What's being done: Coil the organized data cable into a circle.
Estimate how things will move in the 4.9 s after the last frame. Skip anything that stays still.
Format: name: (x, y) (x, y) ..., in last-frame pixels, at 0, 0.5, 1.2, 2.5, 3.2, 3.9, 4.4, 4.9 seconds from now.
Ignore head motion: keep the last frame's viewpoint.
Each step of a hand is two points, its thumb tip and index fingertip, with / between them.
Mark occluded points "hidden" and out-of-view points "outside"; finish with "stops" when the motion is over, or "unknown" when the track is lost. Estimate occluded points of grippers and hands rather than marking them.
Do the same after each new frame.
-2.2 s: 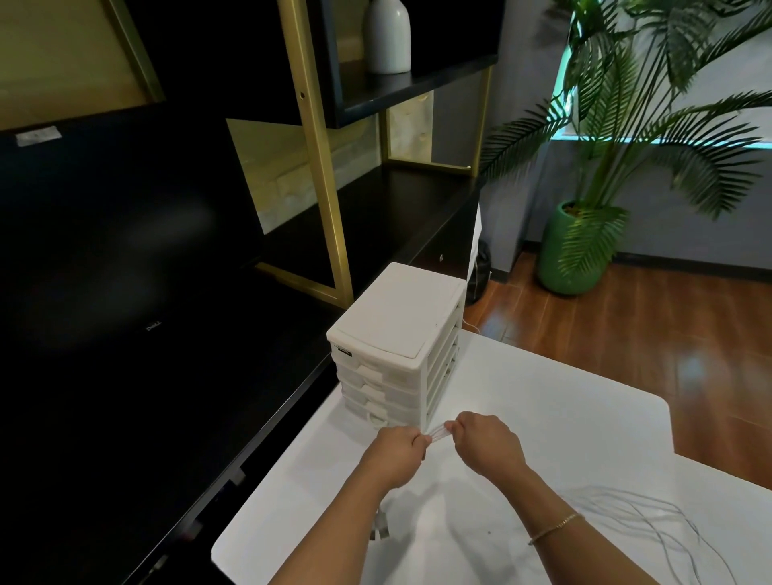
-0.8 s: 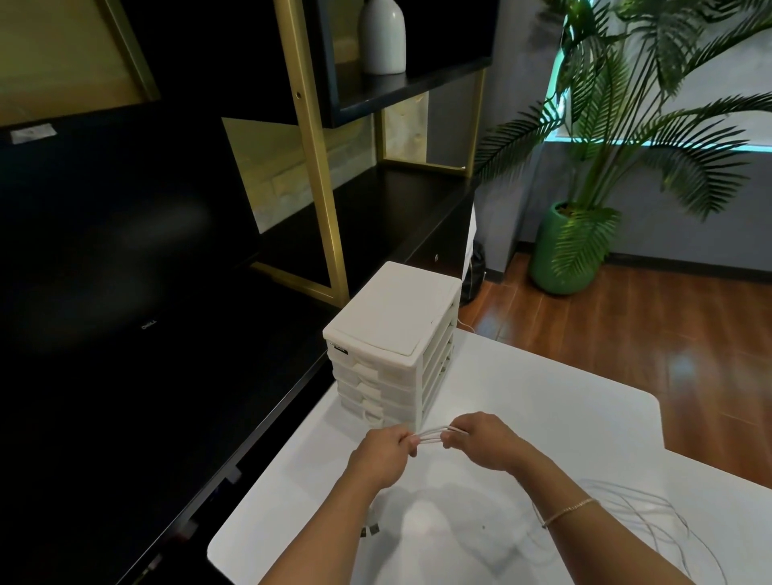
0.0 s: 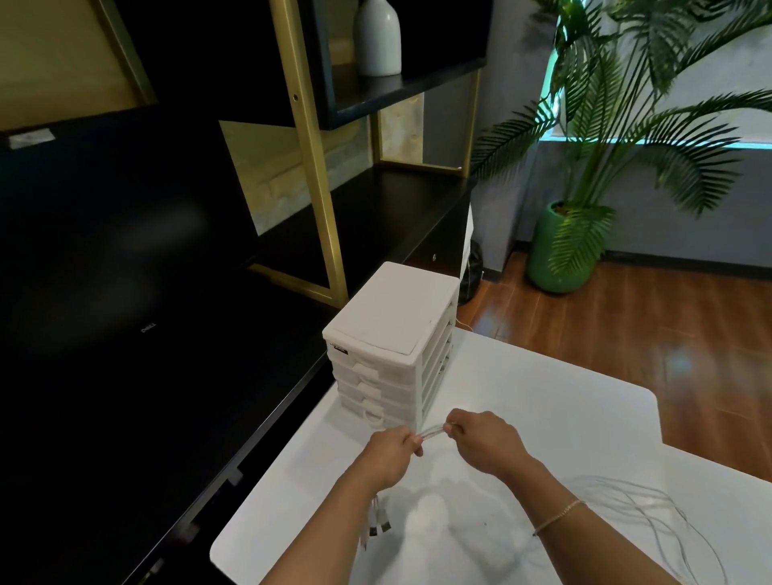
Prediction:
bundle of white USB cables: (433, 431) (436, 426) (445, 426) (433, 440) (461, 421) (471, 428) (477, 428) (481, 427)
left hand: (415, 429)/(418, 452) (407, 437)/(401, 465) (389, 461)/(410, 454) (408, 473)/(386, 447) (456, 416)/(456, 431) (462, 421)/(470, 414) (458, 421)/(463, 436) (453, 417)/(459, 437)
right hand: (450, 415)/(449, 422) (463, 404)/(470, 416) (467, 401)/(483, 415) (457, 407)/(463, 416) (463, 408)/(463, 423) (480, 422)/(483, 438) (483, 423)/(492, 431) (480, 433)/(478, 418)

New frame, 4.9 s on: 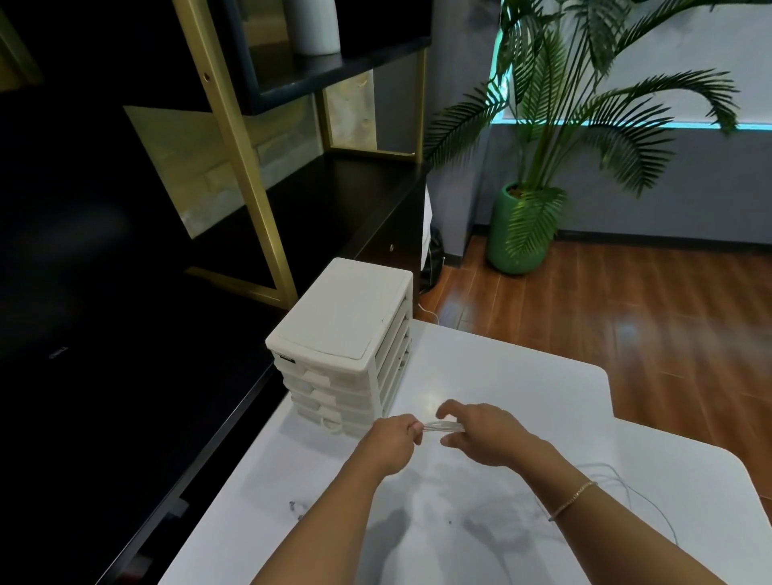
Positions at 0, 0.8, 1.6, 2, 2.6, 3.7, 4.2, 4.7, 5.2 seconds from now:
bundle of white USB cables: (440, 426) (428, 425) (416, 425) (423, 421) (419, 421) (422, 418) (423, 415) (426, 416) (436, 425)
left hand: (411, 418)/(418, 439) (416, 413)/(425, 445) (388, 397)/(422, 438) (412, 414)/(422, 433) (413, 416)/(424, 434) (413, 416)/(424, 429) (415, 413)/(427, 428) (409, 412)/(421, 430) (422, 427)/(437, 441)
right hand: (439, 432)/(437, 415) (437, 413)/(435, 428) (436, 409)/(434, 424) (431, 402)/(443, 433) (428, 398)/(436, 422) (430, 408)/(435, 433) (434, 410)/(432, 433) (439, 419)/(433, 435) (444, 405)/(445, 427)

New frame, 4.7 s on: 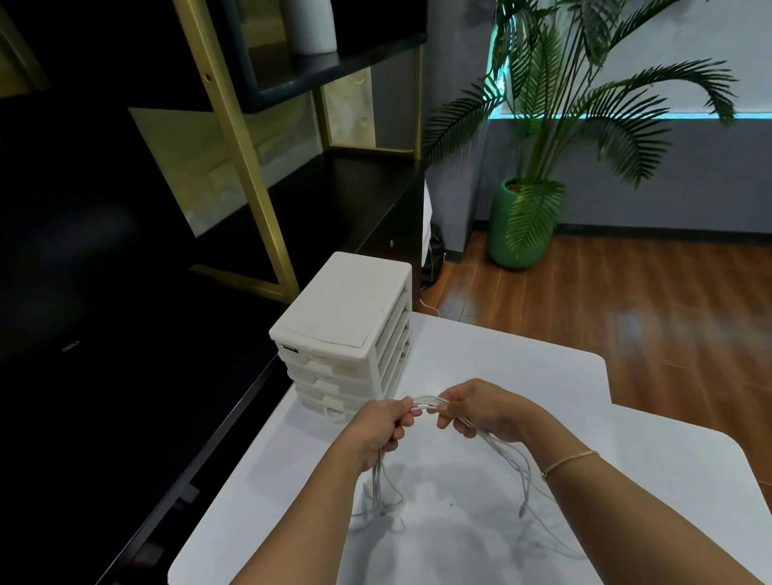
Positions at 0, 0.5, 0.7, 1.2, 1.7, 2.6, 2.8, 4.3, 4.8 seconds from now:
bundle of white USB cables: (426, 402) (436, 410) (432, 409) (431, 412) (436, 405) (469, 409) (472, 407) (453, 417) (451, 423)
left hand: (409, 398)/(421, 415) (422, 412)/(437, 425) (414, 409)/(426, 431) (411, 412)/(419, 432) (442, 399)/(439, 414) (439, 403)/(438, 428) (436, 404)/(436, 429) (437, 411)/(443, 417) (431, 415)/(437, 422)
right hand: (438, 404)/(433, 420) (443, 391)/(445, 413) (437, 392)/(446, 420) (446, 396)/(450, 422) (442, 399)/(444, 422) (520, 410)/(509, 412) (519, 399)/(517, 404) (463, 427)/(461, 423) (479, 439)/(472, 435)

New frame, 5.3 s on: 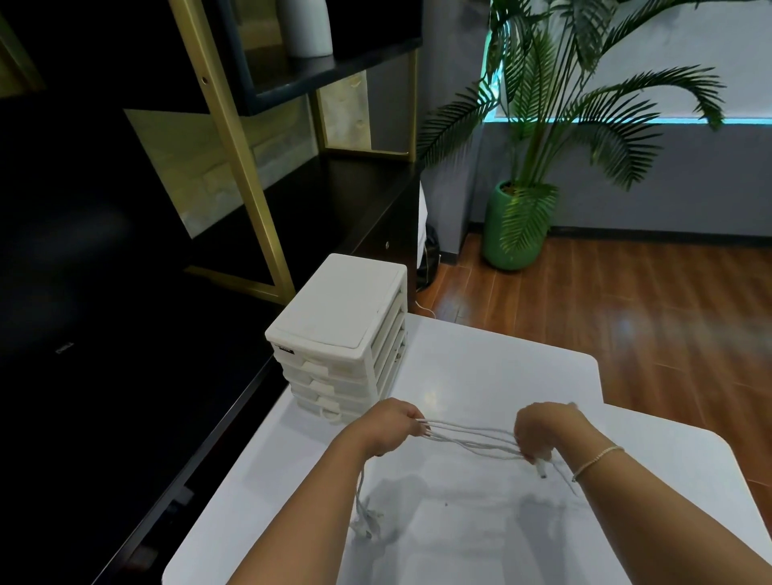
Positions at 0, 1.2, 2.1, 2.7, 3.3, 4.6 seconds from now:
bundle of white USB cables: (468, 438) (432, 414) (424, 411) (418, 406) (434, 387) (457, 377)
left hand: (420, 426)/(424, 432) (423, 407)/(422, 425) (356, 455)/(366, 468) (347, 457)/(346, 477) (437, 387)/(436, 374) (430, 359)/(432, 364)
right hand: (540, 459)/(532, 450) (436, 395)/(440, 429) (470, 377)/(469, 395) (451, 389)/(444, 383) (445, 382)/(444, 392) (469, 387)/(474, 404)

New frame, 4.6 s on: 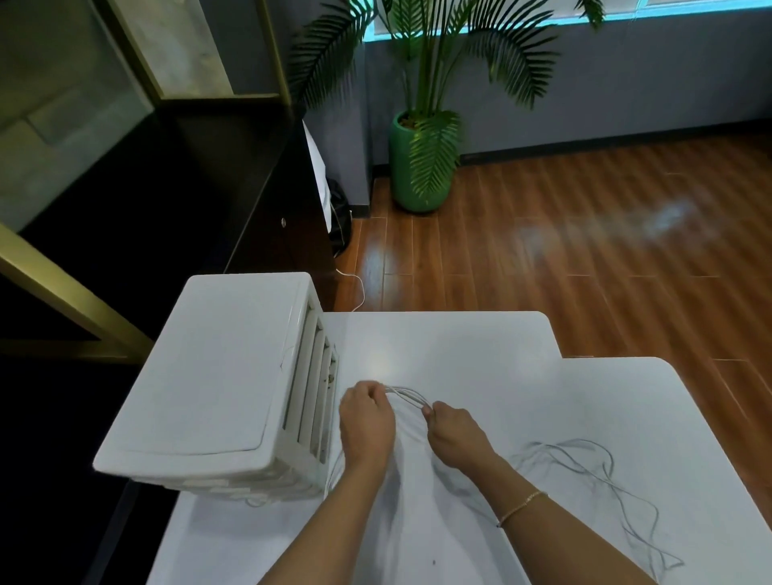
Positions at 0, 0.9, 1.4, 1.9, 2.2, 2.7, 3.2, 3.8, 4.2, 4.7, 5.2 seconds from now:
bundle of white USB cables: (410, 396) (413, 418) (421, 415) (413, 407) (408, 400) (412, 398) (412, 410) (422, 415) (424, 433) (422, 443) (429, 459)
left hand: (371, 383)/(375, 384) (398, 388)/(411, 396) (401, 386)/(416, 394) (426, 413)/(434, 427) (418, 408)/(421, 416) (428, 399)/(437, 417) (433, 438)/(448, 446) (440, 436)/(459, 448) (447, 469)/(463, 478) (435, 478)/(454, 487) (470, 499)/(496, 526)
right hand: (426, 403)/(438, 428) (419, 441)/(450, 468) (444, 457)/(446, 476) (426, 443)/(426, 466) (437, 458)/(443, 488) (454, 458)/(452, 480) (458, 472)/(461, 478) (499, 492)/(505, 515) (482, 523)/(494, 532) (528, 565)/(535, 566) (532, 547)/(529, 551)

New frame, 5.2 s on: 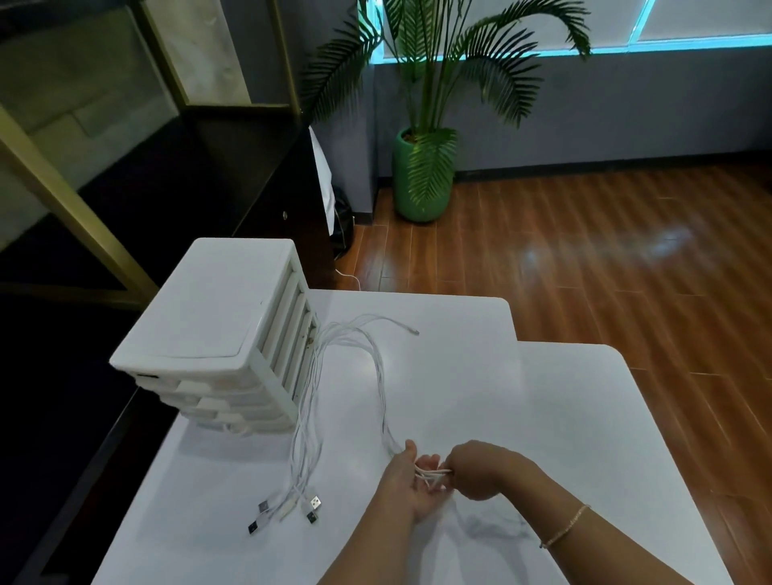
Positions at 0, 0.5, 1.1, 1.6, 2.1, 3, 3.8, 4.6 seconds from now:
bundle of white USB cables: (382, 404) (375, 426) (370, 438) (365, 440) (369, 436) (366, 434) (374, 435) (374, 455)
left hand: (415, 439)/(433, 458) (398, 461)/(406, 462) (378, 472)/(397, 487) (376, 474)/(388, 488) (379, 474)/(384, 487) (373, 494)/(356, 457) (386, 474)/(366, 482) (285, 481)/(294, 472)
right hand: (460, 474)/(460, 482) (483, 510)/(517, 513) (492, 440)/(485, 447) (448, 441)/(453, 434) (427, 453)/(417, 459) (460, 320)/(480, 328) (448, 406)/(411, 383) (433, 387)/(448, 346)

